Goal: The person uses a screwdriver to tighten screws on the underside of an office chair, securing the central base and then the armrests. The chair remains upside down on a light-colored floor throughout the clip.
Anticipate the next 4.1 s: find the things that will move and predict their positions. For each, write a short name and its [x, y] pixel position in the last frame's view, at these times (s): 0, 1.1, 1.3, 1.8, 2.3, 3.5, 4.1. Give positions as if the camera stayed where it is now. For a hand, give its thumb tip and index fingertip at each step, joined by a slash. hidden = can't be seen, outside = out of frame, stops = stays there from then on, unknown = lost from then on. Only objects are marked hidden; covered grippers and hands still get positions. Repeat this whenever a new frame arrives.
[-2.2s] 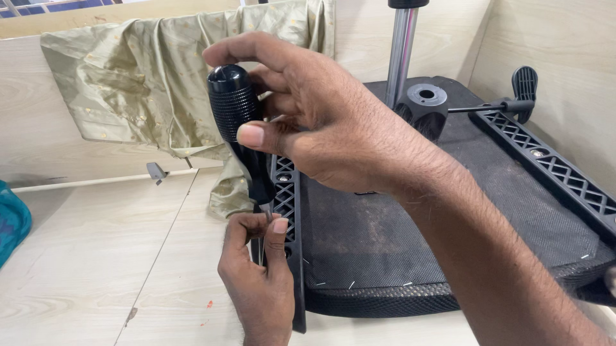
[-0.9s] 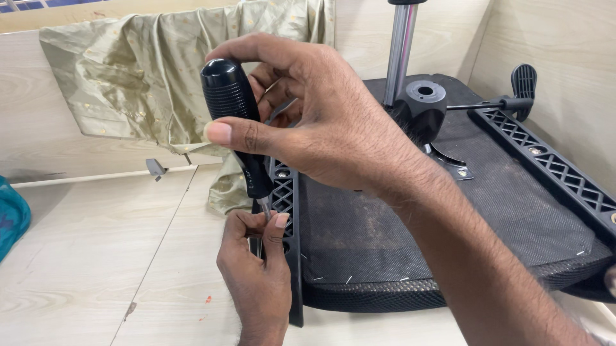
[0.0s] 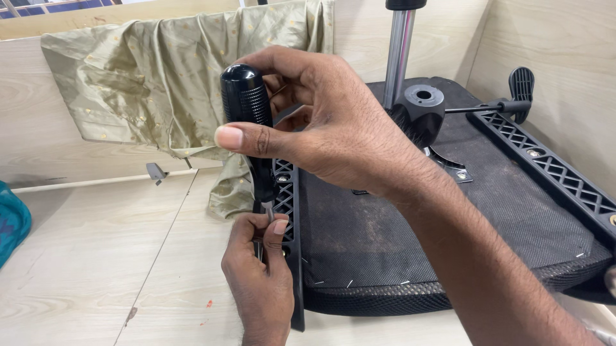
black-handled screwdriver: [252, 127] [235, 126] [236, 123] [248, 131] [242, 132] [259, 136] [262, 141]
left hand: [280, 216]/[281, 230] [266, 218]/[282, 222] [272, 217]/[279, 225] [274, 221]/[277, 232] [290, 246]/[285, 252] [289, 243]/[278, 248] [288, 243]/[286, 252]
right hand: [222, 144]/[237, 75] [235, 136]/[231, 65] [227, 128]/[234, 67] [237, 200]/[267, 184] [249, 194]/[258, 154] [244, 198]/[270, 158] [254, 192]/[275, 108]

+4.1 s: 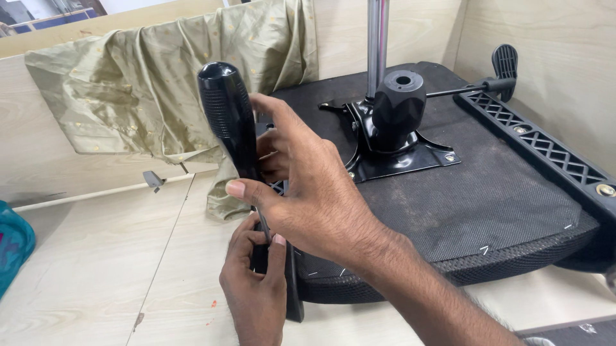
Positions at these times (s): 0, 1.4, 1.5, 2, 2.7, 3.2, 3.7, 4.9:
black-handled screwdriver: [237, 135] [215, 139] [215, 137] [219, 136] [230, 138] [217, 135] [229, 136] [230, 131]
left hand: [278, 235]/[278, 244] [277, 231]/[273, 247] [275, 234]/[271, 243] [280, 233]/[278, 244] [280, 235]/[275, 242] [277, 233]/[275, 245] [279, 230]/[274, 243] [282, 233]/[267, 225]
right hand: [233, 184]/[248, 103] [216, 204]/[230, 153] [223, 195]/[229, 145] [216, 198]/[234, 145] [220, 193]/[237, 141] [237, 188]/[227, 130] [214, 193]/[238, 163] [242, 182]/[243, 123]

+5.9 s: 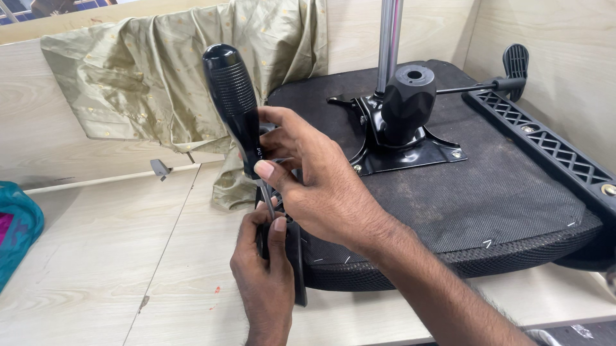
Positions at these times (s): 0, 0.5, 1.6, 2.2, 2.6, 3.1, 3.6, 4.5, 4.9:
right hand: [259, 164]/[254, 113] [233, 172]/[252, 132] [242, 170]/[249, 137] [241, 176]/[255, 127] [257, 172]/[245, 117] [233, 171]/[253, 137] [237, 172]/[252, 129] [230, 170]/[250, 142] [238, 172]/[251, 131]

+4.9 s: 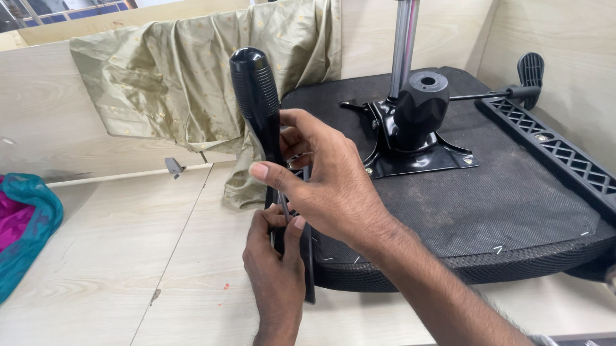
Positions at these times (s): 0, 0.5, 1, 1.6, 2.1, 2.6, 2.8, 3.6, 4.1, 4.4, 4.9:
black-handled screwdriver: [262, 117] [258, 114] [280, 115] [282, 111] [258, 113] [269, 115] [267, 115] [262, 110] [269, 111] [257, 114] [261, 115]
left hand: [301, 213]/[293, 229] [290, 214]/[293, 221] [303, 217]/[294, 229] [298, 227]/[289, 228] [294, 230]/[283, 221] [293, 232]/[285, 224] [293, 232]/[281, 217] [294, 231]/[278, 217] [293, 229]/[290, 229] [293, 229]/[284, 223] [297, 233]/[286, 221]
right hand: [256, 169]/[270, 130] [267, 155]/[267, 116] [251, 168]/[278, 147] [264, 155]/[281, 122] [265, 158]/[273, 101] [246, 167]/[267, 137] [254, 169]/[267, 131] [263, 159]/[276, 98] [246, 160]/[275, 106] [255, 167]/[272, 109] [251, 171]/[272, 146]

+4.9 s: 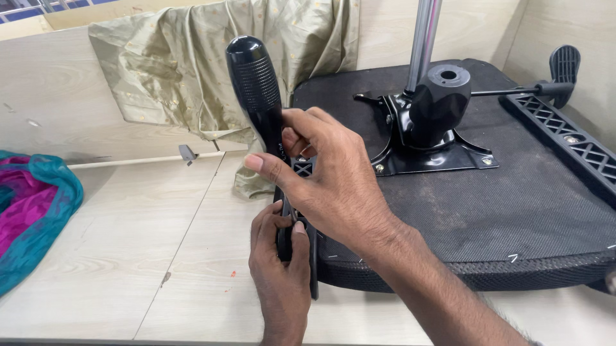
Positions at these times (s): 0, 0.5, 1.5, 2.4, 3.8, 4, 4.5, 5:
black-handled screwdriver: [263, 108] [266, 108] [282, 97] [288, 98] [295, 97] [285, 99] [286, 99] [295, 100]
right hand: [250, 165]/[274, 140] [268, 157]/[273, 117] [264, 144]/[284, 100] [256, 144]/[283, 115] [282, 140]/[297, 100] [264, 147]/[291, 105] [264, 143]/[290, 91] [278, 138]/[298, 82]

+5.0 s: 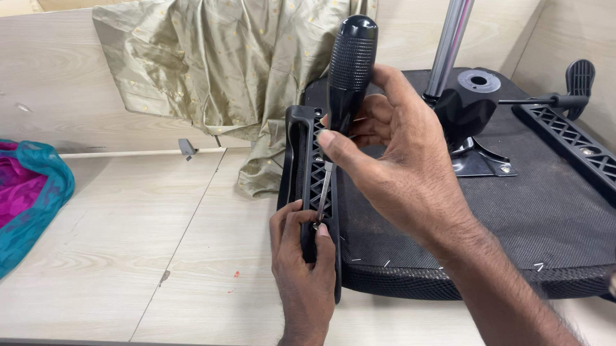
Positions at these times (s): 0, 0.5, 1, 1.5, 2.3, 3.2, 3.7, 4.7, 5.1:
black-handled screwdriver: [346, 96] [324, 95] [326, 94] [325, 95] [320, 96] [322, 95] [319, 96] [336, 96] [324, 95]
right hand: [326, 135]/[347, 78] [313, 144]/[336, 77] [300, 149]/[326, 107] [295, 149]/[329, 110] [298, 154]/[328, 135] [312, 150]/[321, 109] [301, 148]/[315, 99] [314, 145]/[327, 96] [297, 155]/[336, 153]

